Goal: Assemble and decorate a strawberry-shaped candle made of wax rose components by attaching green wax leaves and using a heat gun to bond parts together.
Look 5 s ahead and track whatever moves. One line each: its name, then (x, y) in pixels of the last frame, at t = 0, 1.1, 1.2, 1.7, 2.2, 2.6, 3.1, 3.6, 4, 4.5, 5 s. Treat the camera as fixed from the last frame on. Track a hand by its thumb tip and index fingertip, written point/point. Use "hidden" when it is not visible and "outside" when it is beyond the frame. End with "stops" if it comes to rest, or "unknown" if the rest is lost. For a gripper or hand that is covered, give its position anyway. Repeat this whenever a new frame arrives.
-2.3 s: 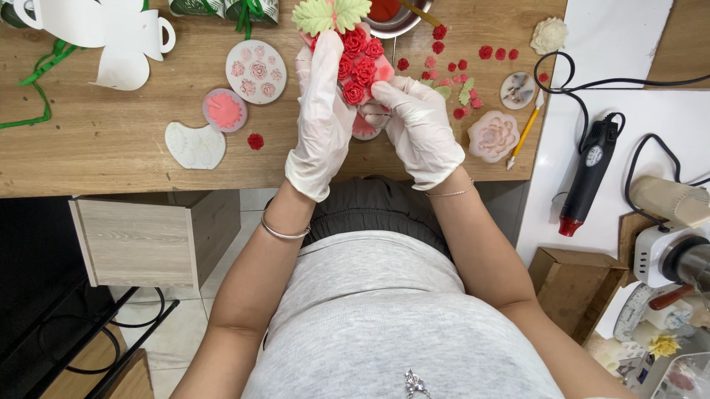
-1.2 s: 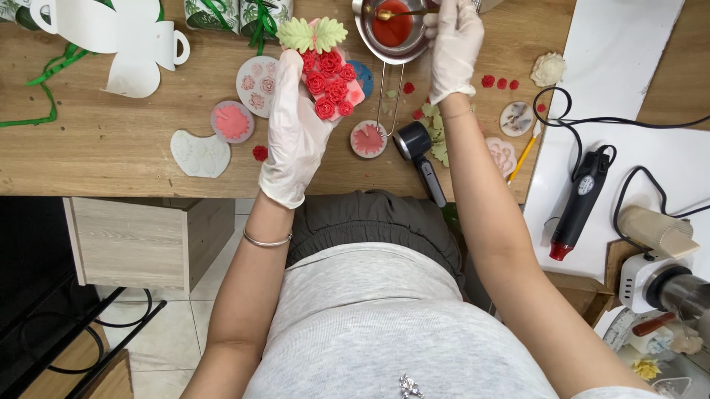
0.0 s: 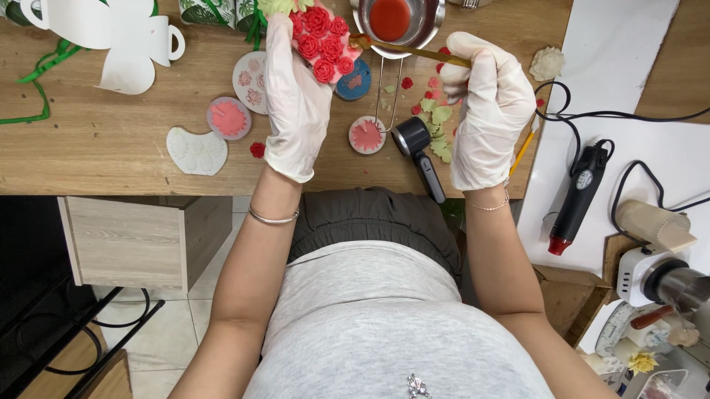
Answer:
strawberry-shaped wax rose candle with green leaves: (318, 35) (337, 56) (345, 62) (354, 72) (355, 71) (355, 75) (377, 67) (379, 76) (384, 83) (397, 97) (399, 83)
long gold spoon: (413, 51) (424, 24) stops
small red wax rose: hidden (419, 82) (409, 86) (389, 92) (384, 98) (381, 100) (398, 100) (403, 106) (403, 115) (420, 124) (445, 111)
left hand: (270, 32)/outside (293, 45)/(322, 21) (305, 56)/(329, 24) (316, 66)/(335, 35) (317, 67)/(335, 35) (317, 66)/(333, 36) (357, 80)/(370, 35) (367, 94)/(374, 53) (359, 86)/(379, 75) (355, 55)/(399, 63) (372, 66)/(400, 53)
right hand: (485, 53)/(461, 44) (430, 76)/(422, 68) (420, 73)/(410, 77) (408, 85)/(404, 90) (395, 93)/(394, 89) (389, 90)/(382, 106) (410, 91)/(400, 105) (410, 103)/(396, 114) (411, 111)/(396, 115) (425, 120)/(413, 126) (448, 109)/(435, 111)

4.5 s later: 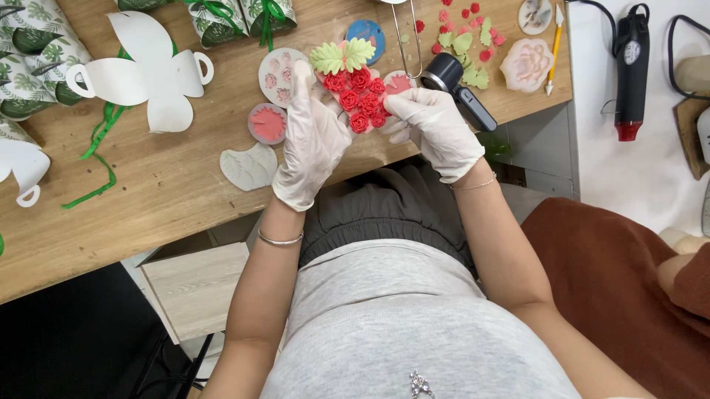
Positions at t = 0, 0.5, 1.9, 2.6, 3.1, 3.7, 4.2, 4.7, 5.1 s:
strawberry-shaped wax rose candle with green leaves: (352, 89) (351, 74) (301, 84) (303, 81) (302, 63) (303, 40) (303, 51) (285, 71) (293, 80)
long gold spoon: (366, 3) (366, 3) (366, 3) outside outside (340, 5) outside outside outside
small red wax rose: (384, 105) (407, 81) (332, 122) (332, 122) (332, 122) (332, 122) (332, 122) (332, 122) (352, 100)
left hand: (292, 69)/(344, 55) (316, 70)/(343, 45) (264, 88)/(284, 60) (269, 87)/(284, 55) (268, 69)/(287, 37) (266, 50)/(285, 15) (262, 61)/(282, 25) (249, 83)/(264, 51) (257, 86)/(273, 57)
right hand: (393, 98)/(385, 108) (417, 76)/(405, 83) (427, 15)/(445, 15) outside outside outside outside (373, 112)/(359, 97) (373, 108)/(377, 95)

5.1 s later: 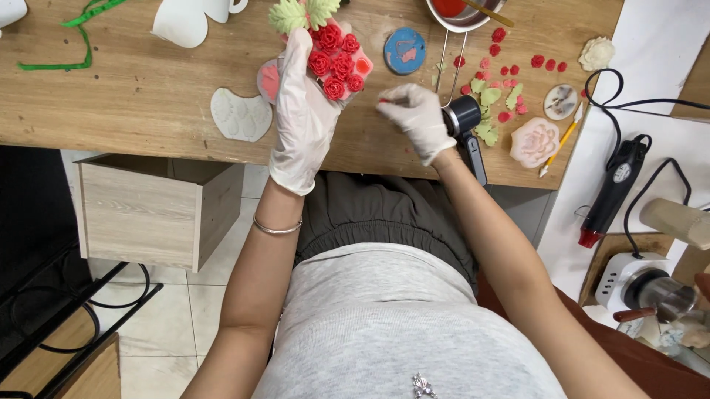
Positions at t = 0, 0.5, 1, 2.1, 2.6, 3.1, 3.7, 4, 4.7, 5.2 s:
strawberry-shaped wax rose candle with green leaves: (331, 52) (373, 56) (379, 58) (383, 60) (387, 62) (388, 61) (392, 64) (397, 69) (392, 70) (358, 75)
small red wax rose: (385, 101) (444, 83) (416, 80) (421, 82) (432, 84) (445, 88) (466, 88) (499, 85) (493, 83) (434, 87)
left hand: (292, 39)/(319, 18) (340, 43)/(366, 25) (348, 46)/(375, 23) (361, 41)/(390, 33) (364, 45)/(381, 33) (359, 43)/(388, 24) (368, 42)/(402, 33) (377, 44)/(401, 31) (366, 46)/(395, 38) (316, 50)/(353, 34)
right hand: (379, 113)/(387, 102) (446, 85)/(437, 62) (412, 82)/(417, 63) (413, 79)/(411, 71) (417, 82)/(415, 72) (430, 76)/(418, 76) (423, 89)/(418, 87) (424, 91)/(419, 87) (426, 89)/(421, 83) (483, 26)/(494, 23)

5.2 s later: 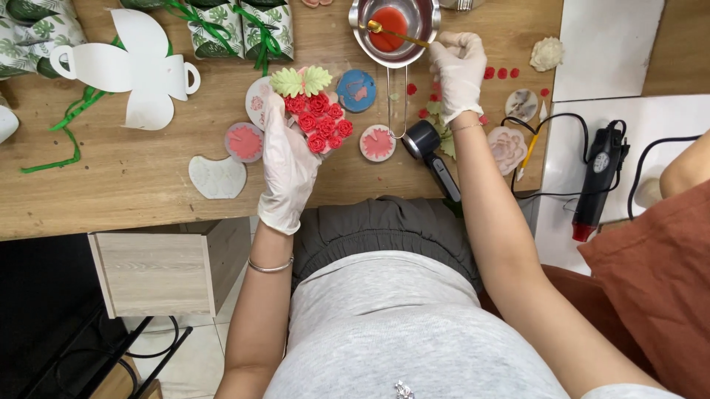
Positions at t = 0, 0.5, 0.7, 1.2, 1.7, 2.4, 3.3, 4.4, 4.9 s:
strawberry-shaped wax rose candle with green leaves: (314, 112) (317, 104) (320, 99) (324, 78) (345, 71) (351, 71) (315, 109) (373, 103) (368, 104)
long gold spoon: (406, 38) (417, 22) (420, 32) (432, 27) (400, 60) (399, 74) (396, 29) stops
small red wax rose: (344, 129) (345, 123) (346, 118) (356, 96) (377, 88) (382, 89) (346, 125) hidden hidden
left hand: (269, 99)/(303, 77) (271, 87)/(307, 64) (281, 85)/(310, 59) (264, 69)/(309, 44) (281, 64)/(329, 39) (286, 62)/(335, 37) (264, 93)/(306, 75) (334, 90)/(375, 67) (335, 97)/(354, 73)
right hand: (432, 42)/(444, 37) (458, 9)/(443, 13) (458, 18)/(445, 23) (502, 22)/(477, 22) (474, 48)/(445, 48) (431, 82)/(422, 74) (441, 59)/(445, 54) (373, 106)/(382, 88) (361, 105)/(364, 86)

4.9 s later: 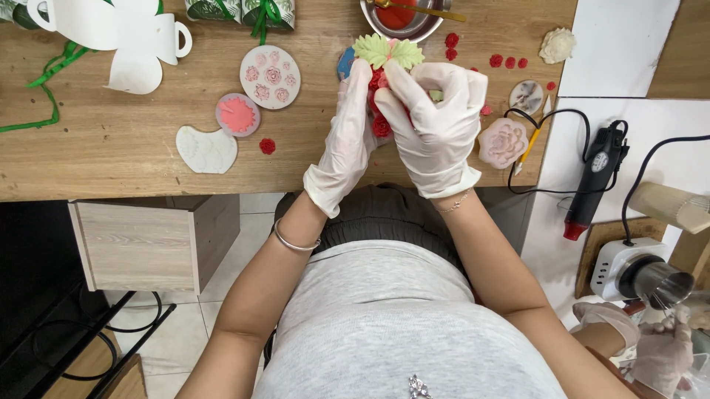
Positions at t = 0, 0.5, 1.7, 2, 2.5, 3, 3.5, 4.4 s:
strawberry-shaped wax rose candle with green leaves: (384, 88) (377, 91) (362, 98) (361, 99) (364, 99) (364, 91) (359, 90) (361, 97)
long gold spoon: (423, 9) (423, 9) (407, 12) (414, 14) (424, 17) (464, 31) (467, 37) (431, 83)
small red wax rose: hidden (399, 123) (379, 132) (378, 133) (382, 130) (386, 116) stops
left hand: (351, 77)/(370, 54) (366, 76)/(365, 60) (346, 83)/(353, 76) (342, 84)/(355, 74) (339, 72)/(377, 76) (334, 67)/(367, 65) (337, 68)/(361, 57) (340, 75)/(354, 59)
right hand: (383, 86)/(391, 65) (433, 85)/(440, 67) (449, 5)/(459, 19) outside outside/(460, 8) (550, 26)/(511, 25) (562, 34)/(517, 38) (511, 73)/(474, 79)

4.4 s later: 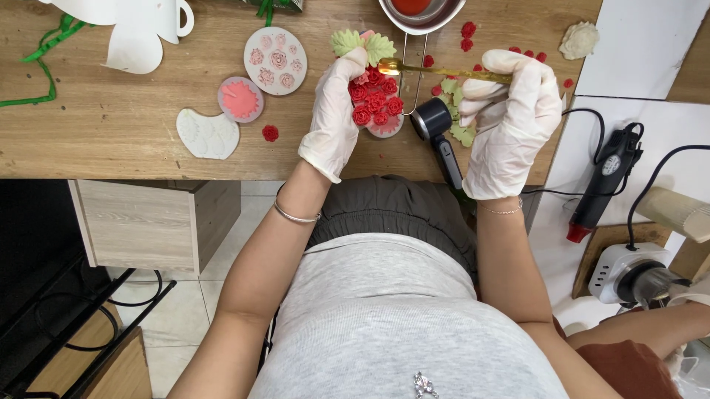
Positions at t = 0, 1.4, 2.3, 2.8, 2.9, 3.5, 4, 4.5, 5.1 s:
strawberry-shaped wax rose candle with green leaves: (373, 83) (378, 82) stops
long gold spoon: (449, 72) (433, 86) hidden hidden hidden (457, 13) stops
small red wax rose: (394, 106) (401, 102) hidden hidden hidden (410, 110) (408, 112) (404, 117) (402, 113)
small pink wax flower: (362, 78) (367, 79) (382, 81) (382, 75) hidden hidden hidden hidden hidden
left hand: (353, 59)/(368, 43) (349, 49)/(372, 34) (352, 48)/(392, 38) (357, 55)/(386, 48) (362, 63)/(374, 54) (371, 63)/(380, 61) (379, 63)/(383, 58) (375, 64)/(387, 61) (374, 61)/(382, 55)
right hand: (536, 65)/(495, 70) (479, 111)/(471, 92) (387, 98)/(390, 62) (393, 87)/(392, 69) (392, 90)/(391, 71) (432, 75)/(440, 50) (449, 73)/(454, 57) (470, 78)/(473, 66) (481, 72)/(483, 64)

